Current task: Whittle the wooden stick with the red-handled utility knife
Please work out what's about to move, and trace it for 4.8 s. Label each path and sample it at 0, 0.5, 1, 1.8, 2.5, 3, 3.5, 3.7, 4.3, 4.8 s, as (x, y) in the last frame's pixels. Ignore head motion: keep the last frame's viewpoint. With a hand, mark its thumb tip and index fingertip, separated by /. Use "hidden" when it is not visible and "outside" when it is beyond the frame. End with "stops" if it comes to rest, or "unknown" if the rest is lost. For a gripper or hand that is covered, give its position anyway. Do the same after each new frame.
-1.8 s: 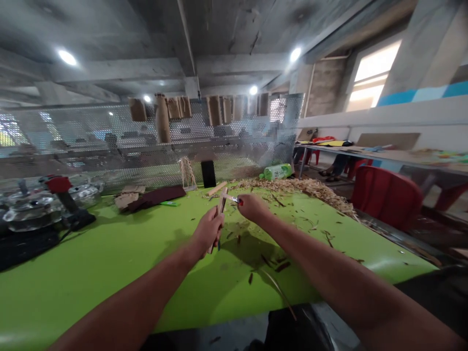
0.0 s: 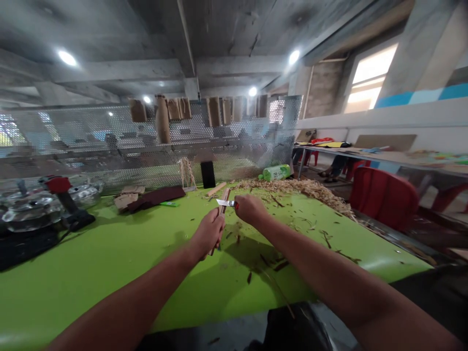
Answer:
wooden stick: (220, 220) (228, 229) (215, 217) (218, 223) (219, 222) (219, 224) (213, 221) (214, 217) (223, 224) (224, 218)
red-handled utility knife: (235, 204) (261, 186) (241, 198) (241, 195) (234, 203) (239, 200) (255, 188) (257, 192) (252, 194) (252, 195)
left hand: (224, 215)/(225, 222) (232, 222)/(234, 222) (219, 211)/(223, 210) (230, 218)/(231, 217) (226, 215)/(225, 218) (228, 217)/(230, 216) (217, 208)/(224, 212) (215, 209)/(223, 212) (221, 229)/(228, 229) (227, 226)/(229, 221)
right hand: (237, 203)/(237, 205) (264, 196)/(263, 198) (240, 202)/(237, 201) (249, 198)/(248, 200) (236, 205)/(235, 206) (241, 198)/(241, 200) (255, 192)/(254, 193) (252, 193)/(250, 195) (250, 198)/(245, 198) (250, 199)/(244, 198)

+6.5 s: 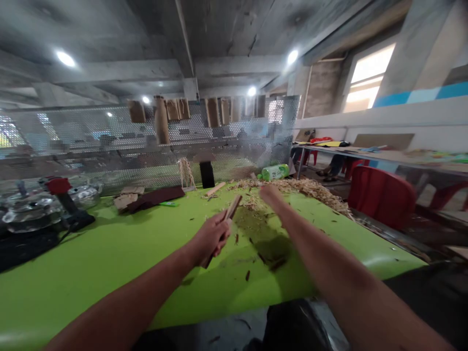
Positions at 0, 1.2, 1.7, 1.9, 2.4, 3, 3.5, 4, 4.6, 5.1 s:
wooden stick: (222, 230) (220, 214) (216, 210) (216, 210) (223, 215) (220, 213) (222, 214) (227, 215) (219, 202) (203, 202)
red-handled utility knife: hidden hidden (227, 212) (229, 211) (246, 191) (245, 197) (237, 199) (245, 200) (258, 201) (234, 211)
left hand: (231, 219)/(233, 213) (224, 217)/(225, 215) (223, 216)/(218, 216) (223, 217)/(219, 217) (230, 225)/(232, 222) (222, 220)/(227, 212) (226, 217)/(226, 220) (230, 222)/(230, 227) (199, 195)/(206, 196) (215, 206)/(215, 205)

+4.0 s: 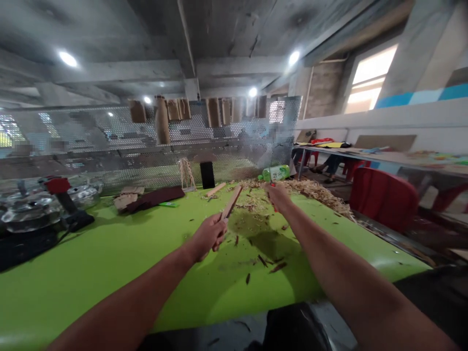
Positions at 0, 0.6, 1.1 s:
wooden stick: (227, 215) (218, 202) (202, 202)
red-handled utility knife: (245, 200) (257, 201) (233, 211)
left hand: (229, 222)/(230, 227) (198, 195)/(205, 196) (214, 206)/(214, 205)

